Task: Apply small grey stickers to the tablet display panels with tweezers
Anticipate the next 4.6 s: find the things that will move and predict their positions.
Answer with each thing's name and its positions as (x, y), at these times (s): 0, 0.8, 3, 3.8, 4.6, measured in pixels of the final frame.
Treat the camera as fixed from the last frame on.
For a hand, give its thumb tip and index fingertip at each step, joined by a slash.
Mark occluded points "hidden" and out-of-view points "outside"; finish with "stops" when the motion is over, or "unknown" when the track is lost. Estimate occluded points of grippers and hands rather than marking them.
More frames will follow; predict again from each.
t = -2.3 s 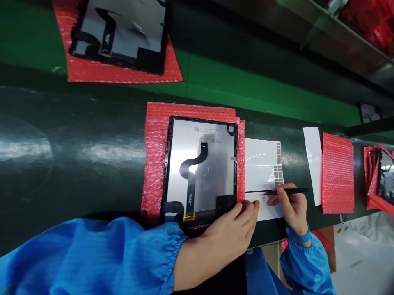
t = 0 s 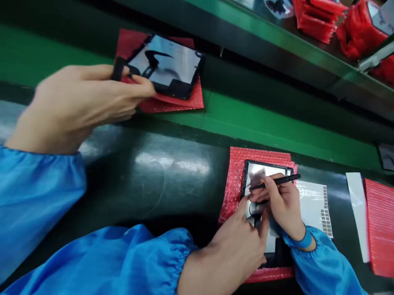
black tweezers: (276, 181) (272, 179) (337, 244) (343, 244) (267, 190)
left hand: (262, 237)/(270, 205) (260, 255)/(260, 214) unknown
right hand: (265, 175)/(261, 183) (259, 177)/(256, 182) (325, 241)/(320, 241) (335, 239)/(329, 243) (253, 186)/(251, 192)

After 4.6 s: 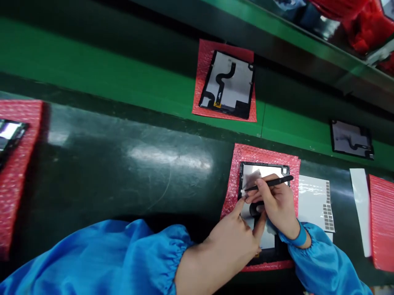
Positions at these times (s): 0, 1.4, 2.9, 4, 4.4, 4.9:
black tweezers: (270, 183) (310, 196) (338, 241) (344, 223) (274, 178) (281, 177)
tablet display panel: (263, 209) (262, 216) (215, 82) stops
red bubble wrap sleeve: (261, 205) (260, 214) (211, 77) stops
left hand: (257, 246)/(263, 211) (245, 205)/(239, 212) (308, 290)/(307, 251) outside/(295, 256) (267, 252)/(265, 204) (270, 242)/(271, 202)
right hand: (256, 179)/(254, 186) (306, 189)/(297, 193) (327, 238)/(321, 239) (333, 216)/(323, 220) (264, 173)/(259, 179) (270, 174)/(266, 179)

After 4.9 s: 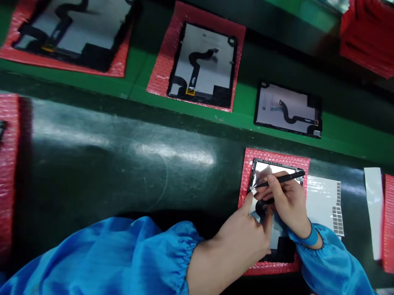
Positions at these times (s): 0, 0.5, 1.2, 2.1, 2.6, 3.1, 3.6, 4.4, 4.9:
black tweezers: (280, 179) (320, 186) (339, 191) (335, 184) (334, 184) (360, 192) (348, 186) stops
tablet display panel: (275, 210) (275, 210) (319, 206) (324, 122) stops
tablet display panel: (289, 109) (289, 109) (289, 109) (289, 109) (274, 110) (283, 158) (274, 187) (280, 182) (280, 182)
red bubble wrap sleeve: (274, 210) (274, 210) (320, 206) (325, 124) stops
left hand: (267, 252)/(269, 206) (274, 206)/(262, 201) (307, 183)/(294, 167) unknown
right hand: (267, 176)/(263, 181) (313, 181)/(302, 184) (346, 188)/(328, 186) (342, 182)/(326, 180) (341, 185)/(321, 180) (365, 190)/(346, 184) (349, 185)/(337, 183) (343, 182)/(335, 182) (344, 181)/(337, 181)

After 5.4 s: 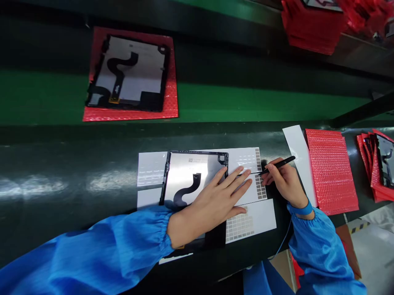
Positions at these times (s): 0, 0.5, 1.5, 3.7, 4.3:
black tweezers: (277, 166) (282, 168) (264, 166) hidden (273, 185)
tablet display panel: (194, 197) (194, 197) (194, 197) (228, 179) (227, 178)
red bubble wrap sleeve: (331, 171) (331, 171) (331, 171) hidden (275, 170)
left hand: (247, 210)/(251, 181) (253, 223)/(248, 199) (241, 201)/(243, 182) (206, 182)/(203, 185) (209, 181)/(205, 176)
right hand: (267, 164)/(266, 168) (275, 163)/(272, 170) (255, 165)/(254, 169) unknown

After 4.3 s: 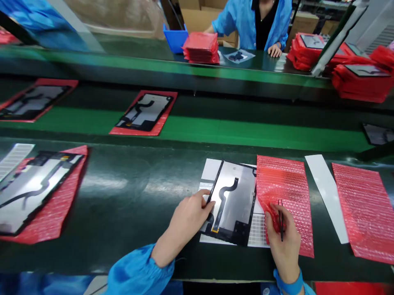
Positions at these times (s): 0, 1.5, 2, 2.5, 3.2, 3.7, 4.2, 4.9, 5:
black tweezers: (281, 220) (217, 227) (290, 225) (295, 227) (295, 226) (299, 216) (230, 176) (215, 173) (215, 173)
tablet display panel: (231, 202) hidden (205, 207) (209, 193) (212, 196) stops
red bubble wrap sleeve: (284, 201) (226, 187) (210, 196) stops
right hand: (270, 216)/(276, 207) (210, 224)/(212, 208) (284, 222)/(277, 216) (288, 224)/(285, 226) (286, 225)/(284, 229) (294, 211)/(291, 216) (218, 171)/(220, 179) (206, 170)/(209, 175) (205, 170)/(209, 175)

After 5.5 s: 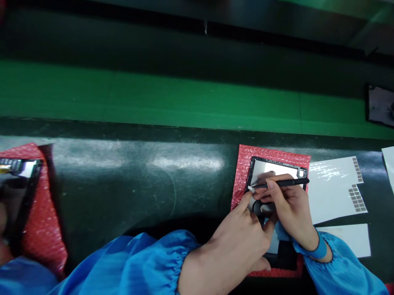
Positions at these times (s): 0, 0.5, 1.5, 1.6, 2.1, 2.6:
black tweezers: (281, 183) (280, 182) (281, 181) (281, 181) (345, 184) (340, 178)
tablet display panel: (275, 211) (275, 211) (275, 211) (275, 211) (262, 220) hidden
red bubble wrap sleeve: (271, 211) (271, 211) (271, 211) (271, 211) (258, 222) hidden
left hand: (267, 267)/(264, 217) (264, 268)/(264, 216) (268, 278)/(269, 210) (272, 279)/(270, 215) (235, 199)/(231, 206) unknown
right hand: (267, 181)/(264, 182) (266, 181)/(262, 182) (270, 178)/(266, 179) (272, 176)/(266, 178) (345, 180)/(334, 173) (340, 177)/(326, 171)

